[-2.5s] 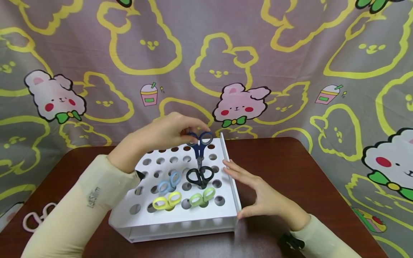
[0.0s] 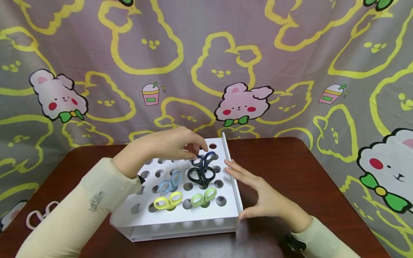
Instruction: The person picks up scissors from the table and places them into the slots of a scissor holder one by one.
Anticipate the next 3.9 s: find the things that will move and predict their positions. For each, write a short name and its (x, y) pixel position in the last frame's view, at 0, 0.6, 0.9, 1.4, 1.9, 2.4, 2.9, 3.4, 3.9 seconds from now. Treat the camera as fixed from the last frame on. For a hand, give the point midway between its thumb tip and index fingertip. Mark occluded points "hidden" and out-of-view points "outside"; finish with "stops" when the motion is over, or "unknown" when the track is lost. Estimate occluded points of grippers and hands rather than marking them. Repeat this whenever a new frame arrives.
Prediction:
large pale pink scissors: (39, 219) (39, 219) (39, 219) (39, 219) (39, 219) (39, 219) (39, 219) (39, 219) (46, 243)
left hand: (201, 156) (185, 152) (168, 149) (131, 150) (96, 160) (74, 177) (58, 192) (63, 201) (57, 211)

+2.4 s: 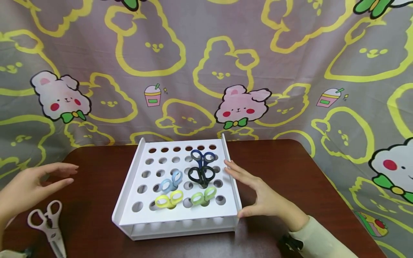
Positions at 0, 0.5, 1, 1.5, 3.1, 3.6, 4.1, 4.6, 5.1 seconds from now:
large pale pink scissors: (52, 231) (52, 231) (52, 231) (52, 230) hidden (67, 229) (73, 227) (78, 221) (83, 212)
left hand: (75, 175) (59, 191) (63, 200) (57, 211) unknown

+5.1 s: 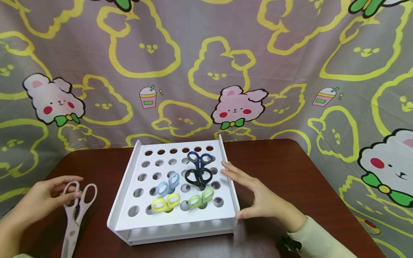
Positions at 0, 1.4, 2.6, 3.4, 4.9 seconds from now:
large pale pink scissors: (74, 220) (83, 199) (93, 158) (107, 144) (159, 142)
left hand: (79, 188) (86, 167) (83, 133) (99, 118) (155, 123)

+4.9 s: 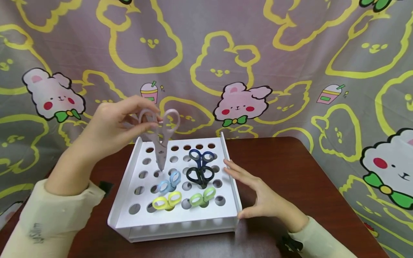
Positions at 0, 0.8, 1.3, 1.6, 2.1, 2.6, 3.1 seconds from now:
large pale pink scissors: (160, 140) (170, 146) (166, 148) (167, 151) (170, 158) (170, 163) (170, 163)
left hand: (157, 121) (163, 127) (155, 127) (157, 131) (161, 140) (160, 147) (160, 147)

